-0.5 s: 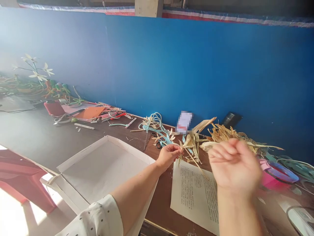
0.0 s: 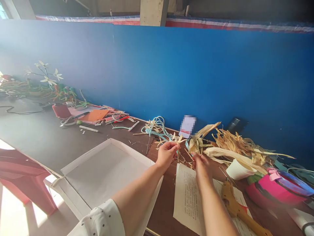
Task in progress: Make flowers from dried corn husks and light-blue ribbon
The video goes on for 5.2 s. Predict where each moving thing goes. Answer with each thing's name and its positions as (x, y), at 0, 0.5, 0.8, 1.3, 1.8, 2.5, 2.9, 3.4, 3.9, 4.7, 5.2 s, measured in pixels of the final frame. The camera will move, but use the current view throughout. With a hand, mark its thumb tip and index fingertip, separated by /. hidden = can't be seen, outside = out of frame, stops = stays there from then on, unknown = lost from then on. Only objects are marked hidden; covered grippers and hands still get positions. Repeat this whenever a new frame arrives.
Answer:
small corn husk flower: (177, 141) (173, 137) (176, 140) (181, 147) (182, 146) (181, 147) (181, 147) (181, 148) (183, 149) (181, 145) (178, 140)
left hand: (181, 144)/(178, 146) (172, 139)/(170, 141) (177, 144)/(176, 146) (183, 150)/(178, 152) (183, 151)/(178, 153) (183, 151)/(179, 154) (183, 150)/(178, 153) (184, 152)/(180, 154) (184, 153)/(181, 153) (180, 150)/(178, 152) (180, 146)/(176, 149)

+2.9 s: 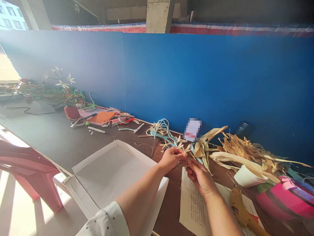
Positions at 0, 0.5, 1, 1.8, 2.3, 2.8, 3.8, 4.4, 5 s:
small corn husk flower: (186, 150) (187, 151) (188, 152) (186, 148) (183, 143) (170, 141) (165, 136) (166, 136) (168, 137)
black-handled scissors: hidden hidden hidden hidden hidden hidden (171, 155) (170, 157) (182, 169)
left hand: (189, 154)/(184, 157) (189, 155)/(185, 157) (189, 156)/(186, 157) (186, 153)/(183, 155) (185, 149)/(181, 152) (174, 143)/(171, 147) (169, 140)/(167, 145) (169, 139)/(167, 144) (171, 141)/(169, 146)
right hand: (188, 160)/(186, 158) (187, 161)/(186, 158) (188, 160)/(187, 160) (187, 158)/(185, 156) (190, 157)/(185, 155) (195, 157)/(192, 157) (175, 158)/(174, 162) (171, 156)/(170, 160) (181, 173)/(185, 178)

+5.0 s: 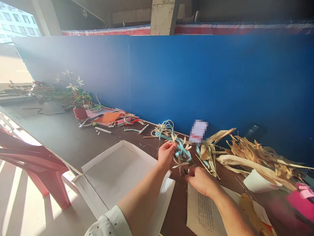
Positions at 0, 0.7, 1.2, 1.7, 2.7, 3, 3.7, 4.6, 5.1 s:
small corn husk flower: (174, 138) (177, 140) (175, 138) (168, 137) (167, 135) (164, 133) (165, 134) (172, 135) (175, 140)
black-handled scissors: (188, 171) (194, 171) (197, 169) (204, 179) (196, 169) (183, 165) (187, 160) (203, 150) (201, 156)
small corn husk flower: (180, 165) (184, 166) (186, 166) (186, 165) (187, 161) (175, 157) (173, 165) stops
left hand: (178, 143)/(175, 148) (180, 145)/(178, 149) (178, 144)/(176, 148) (172, 141)/(171, 144) (171, 140)/(169, 143) (168, 138)/(166, 142) (168, 138)/(167, 142) (175, 141)/(175, 143) (178, 146)/(178, 149)
right hand: (187, 176)/(191, 181) (190, 175)/(197, 174) (196, 170)/(194, 171) (199, 166)/(199, 174) (194, 163)/(193, 167) (184, 160)/(182, 164) (187, 156)/(184, 158) (202, 163)/(205, 154) unknown

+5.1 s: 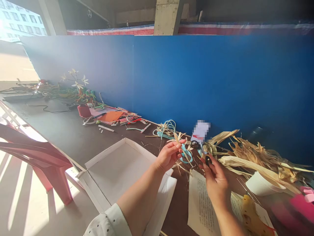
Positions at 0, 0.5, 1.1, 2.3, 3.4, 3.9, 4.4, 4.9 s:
small corn husk flower: (178, 139) (195, 156) (196, 149) (185, 138) stops
black-handled scissors: (203, 156) (201, 160) (216, 159) (202, 171) (203, 170) stops
left hand: (181, 146)/(180, 149) (195, 163)/(193, 164) (199, 156)/(195, 158) (187, 137)/(183, 140) (191, 141)/(188, 144) stops

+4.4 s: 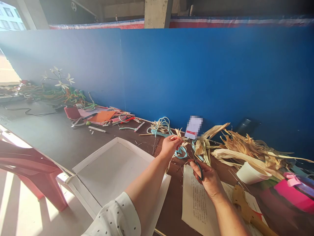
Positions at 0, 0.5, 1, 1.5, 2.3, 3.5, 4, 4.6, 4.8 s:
small corn husk flower: (179, 134) (179, 133) (179, 134) (178, 133) (163, 124) (147, 133) (147, 133) stops
left hand: (183, 138)/(179, 141) (183, 138)/(179, 141) (183, 138)/(180, 141) (183, 138)/(180, 141) (163, 129)/(163, 129) (144, 134)/(143, 136) (143, 136)/(143, 138) (140, 134)/(141, 134) (140, 135)/(141, 134)
right hand: (190, 163)/(188, 163) (191, 163)/(188, 163) (191, 163)/(189, 163) (194, 160)/(193, 163) (195, 159)/(195, 158) stops

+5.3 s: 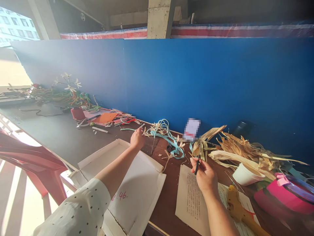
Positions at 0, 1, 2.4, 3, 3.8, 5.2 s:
black-handled scissors: (197, 164) (197, 164) (187, 167) (187, 166) (187, 166) (195, 162)
small corn husk flower: (169, 157) (169, 157) (175, 139) (173, 138) (174, 138) (141, 130)
left hand: (142, 135)/(143, 129) (157, 144)/(157, 146) (173, 140)/(172, 142) (176, 142)/(176, 144) (177, 143)/(177, 145) (141, 135)/(142, 136)
right hand: (192, 159)/(192, 159) (191, 159)/(192, 160) (183, 166)/(179, 163) (182, 163)/(179, 163) (182, 163)/(179, 163) (192, 157)/(189, 161)

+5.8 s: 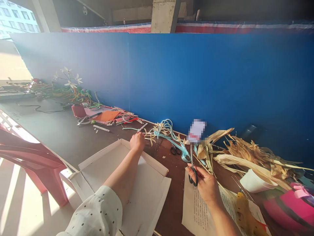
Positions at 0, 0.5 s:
black-handled scissors: (193, 170) (181, 179)
left hand: (142, 138)/(144, 138) (148, 134)/(149, 133)
right hand: (187, 168)/(187, 165) (178, 178)/(186, 180)

